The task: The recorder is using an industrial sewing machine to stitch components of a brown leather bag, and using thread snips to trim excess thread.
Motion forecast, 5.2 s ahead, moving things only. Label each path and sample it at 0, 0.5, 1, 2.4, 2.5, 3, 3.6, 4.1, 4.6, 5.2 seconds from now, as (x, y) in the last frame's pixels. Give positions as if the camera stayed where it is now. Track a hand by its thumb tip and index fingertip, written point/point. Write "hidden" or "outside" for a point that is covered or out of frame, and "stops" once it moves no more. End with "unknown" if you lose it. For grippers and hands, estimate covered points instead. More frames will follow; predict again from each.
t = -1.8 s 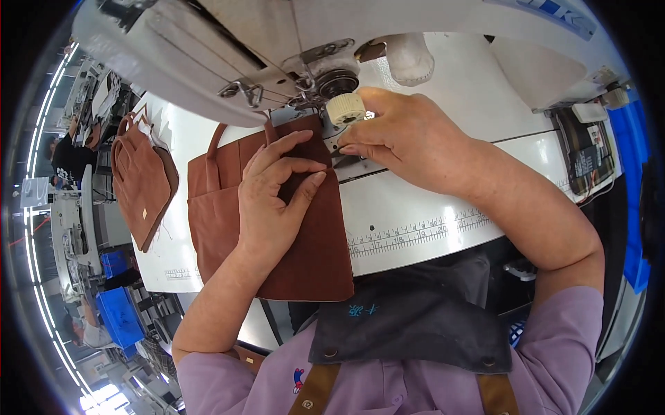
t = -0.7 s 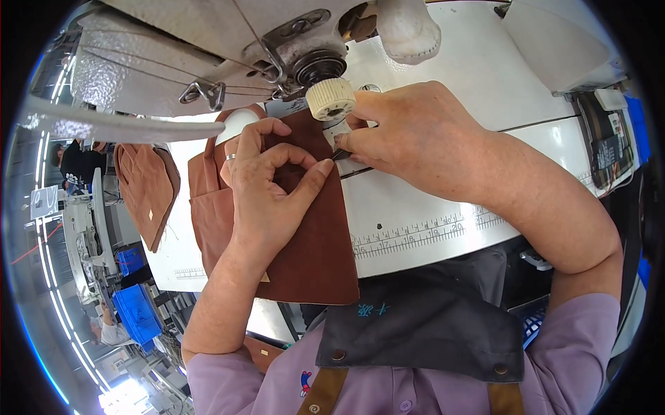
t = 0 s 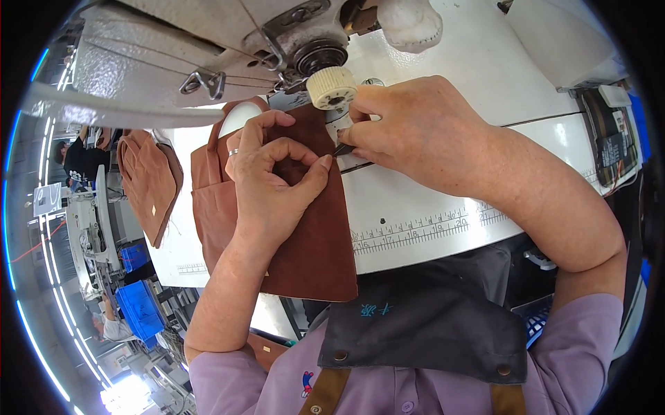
brown leather bag panel with handle: (275, 205) (274, 208) (270, 212) (271, 169) (271, 167) (271, 165) (272, 169) (271, 164) (269, 172) (270, 176)
black thread snips: (348, 148) (353, 153) (352, 152) (364, 88) (364, 86) (417, 62) (406, 29) (412, 44) (379, 78) (365, 101)
left hand: (325, 169)/(310, 167) (326, 165)/(315, 165) (331, 201)/(328, 165) (326, 123)/(315, 96) (326, 124)/(315, 95) (325, 122)/(315, 92) (327, 130)/(319, 96) (325, 118)/(311, 91) (330, 224)/(339, 193) (319, 197)/(329, 180)
right hand: (371, 142)/(370, 138) (370, 157)/(371, 146) (370, 158)/(373, 144) (358, 96)/(355, 80) (358, 95)/(356, 80) (367, 75)/(375, 64) (367, 30)/(354, 36) (357, 47)/(367, 56) (372, 91)/(376, 70) (364, 108)/(366, 97)

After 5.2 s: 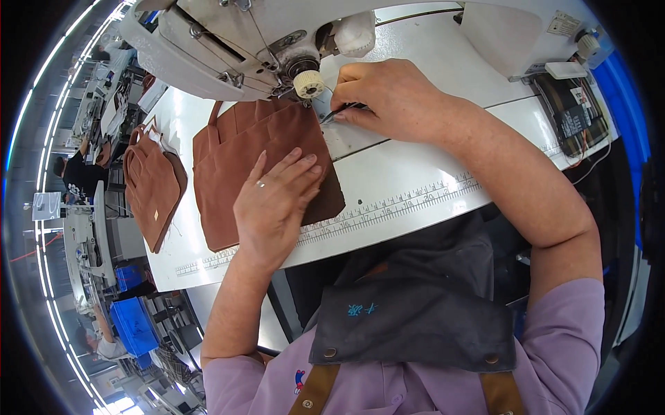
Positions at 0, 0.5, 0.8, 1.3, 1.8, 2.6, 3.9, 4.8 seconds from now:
brown leather bag panel with handle: (266, 171) (267, 172) (267, 173) (266, 172) (266, 169) (260, 165) (254, 146) (246, 144)
black thread snips: (343, 110) (328, 125) (328, 126) (325, 125) (327, 126) (334, 125) (367, 110) (357, 172)
left hand: (307, 190)/(315, 174) (312, 199)/(317, 178) (316, 197)/(320, 181) (331, 175)/(317, 137) (329, 182)/(317, 140) (332, 182)/(321, 142) (322, 186)/(319, 163) (305, 181)/(317, 161)
right hand: (342, 115)/(344, 107) (342, 126)/(345, 118) (344, 124)/(352, 118) (348, 125)/(346, 123) (349, 124)/(350, 122) (345, 130)/(355, 120) (364, 114)/(356, 102) (345, 159)/(336, 154)

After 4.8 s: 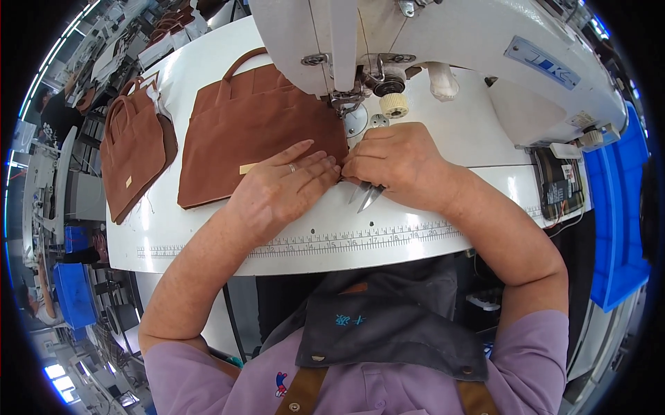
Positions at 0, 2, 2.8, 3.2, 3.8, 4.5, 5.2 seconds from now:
black thread snips: (369, 193) (387, 198) (368, 178) (369, 174) (377, 189) (373, 194) (379, 218)
left hand: (313, 189)/(331, 172) (321, 185)/(321, 180) (313, 176)/(315, 173) (318, 180)/(318, 178) (316, 177)/(324, 174) (316, 181)/(328, 168) (319, 183)/(330, 178)
right hand: (359, 178)/(354, 171) (362, 197)/(364, 180) (357, 172)/(346, 160) (355, 173)/(347, 158) (358, 173)/(354, 168) (362, 176)/(353, 169) (360, 206)/(361, 189)

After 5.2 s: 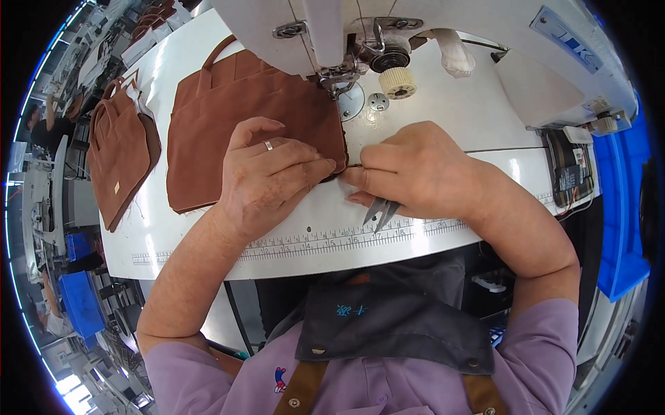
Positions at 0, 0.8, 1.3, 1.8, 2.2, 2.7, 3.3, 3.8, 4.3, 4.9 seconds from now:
brown leather bag panel with handle: (255, 127) (260, 131) (259, 132) (254, 128) (254, 127) (250, 111) (244, 95) (238, 113) (242, 187) (257, 194)
black thread snips: (382, 211) (373, 230) (375, 233) (369, 192) (372, 192) (381, 169) (379, 140) (373, 133) (363, 138) (374, 135)
left hand: (315, 174)/(325, 169) (316, 175)/(330, 166) (317, 184)/(325, 174) (315, 171)/(321, 170) (309, 190)/(330, 172) (308, 165)/(331, 144) (292, 108)/(326, 100) (298, 119)/(325, 98) (316, 152)/(323, 120) (327, 153)/(327, 110)
right hand: (361, 198)/(362, 179) (355, 226)/(345, 179) (359, 228)/(346, 193) (365, 173)/(357, 162) (364, 177)/(360, 169) (368, 163)/(357, 147) (373, 144)/(355, 114) (372, 136)/(357, 110) (367, 144)/(355, 119) (373, 143)/(350, 111)

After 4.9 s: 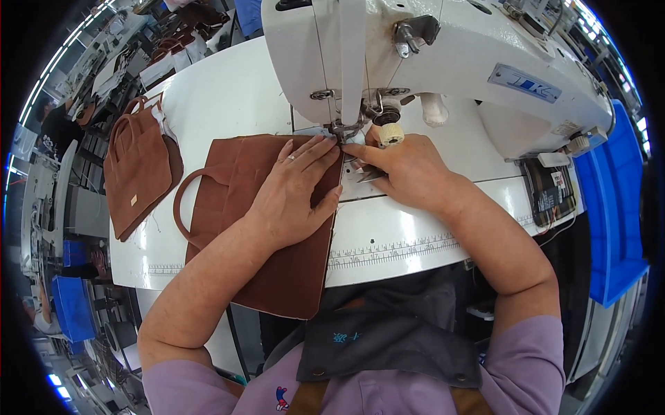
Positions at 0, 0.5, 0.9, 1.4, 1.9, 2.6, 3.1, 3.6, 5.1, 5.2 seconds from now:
brown leather bag panel with handle: (270, 220) (273, 220) (275, 220) (278, 220) (285, 230) (287, 227) stops
black thread snips: (372, 173) (374, 173) (384, 161) (420, 236) (391, 279) (375, 284) (376, 284) (373, 287) (362, 317) (358, 319)
right hand: (371, 180)/(352, 153) (370, 175)/(353, 151) (382, 166)/(365, 145) (403, 234)/(397, 226) (355, 284)/(349, 282) (342, 290)/(346, 303) (342, 289)/(346, 297) (342, 291)/(342, 295) (357, 288)/(358, 281) (355, 290)/(353, 283)

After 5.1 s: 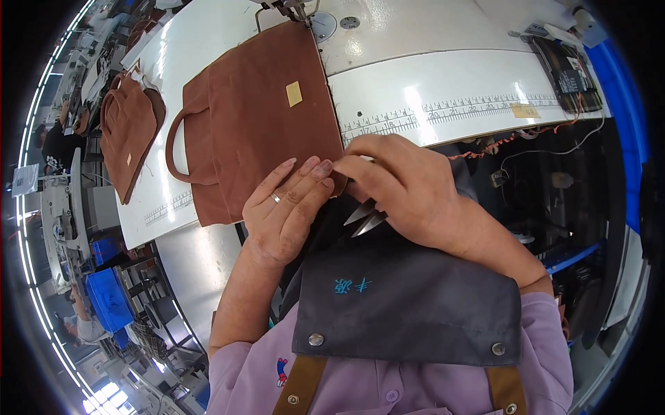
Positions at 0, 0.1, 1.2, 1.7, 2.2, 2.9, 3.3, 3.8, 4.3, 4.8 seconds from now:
brown leather bag panel with handle: (265, 119) (262, 118) (261, 109) (251, 72) (239, 44) (245, 49) (245, 49) (238, 35) (235, 34) (225, 58)
black thread snips: (367, 218) (361, 220) (374, 207) (359, 123) (344, 65) (359, 69) (358, 69) (359, 61) (362, 55) (355, 57)
left hand: (324, 190)/(327, 177) (321, 190)/(324, 180) (290, 196)/(317, 163) (268, 131)/(302, 101) (253, 83)/(289, 51) (281, 82)/(310, 58) (283, 79)/(312, 58) (280, 60)/(306, 43) (266, 58)/(306, 37) (278, 71)/(303, 38)
right hand: (357, 182)/(354, 169) (354, 183)/(347, 171) (366, 169)/(356, 163) (357, 109)/(347, 99) (342, 59)/(328, 55) (361, 68)/(334, 56) (360, 66)/(338, 55) (359, 63)/(329, 44) (356, 60)/(334, 40) (357, 58)/(329, 42)

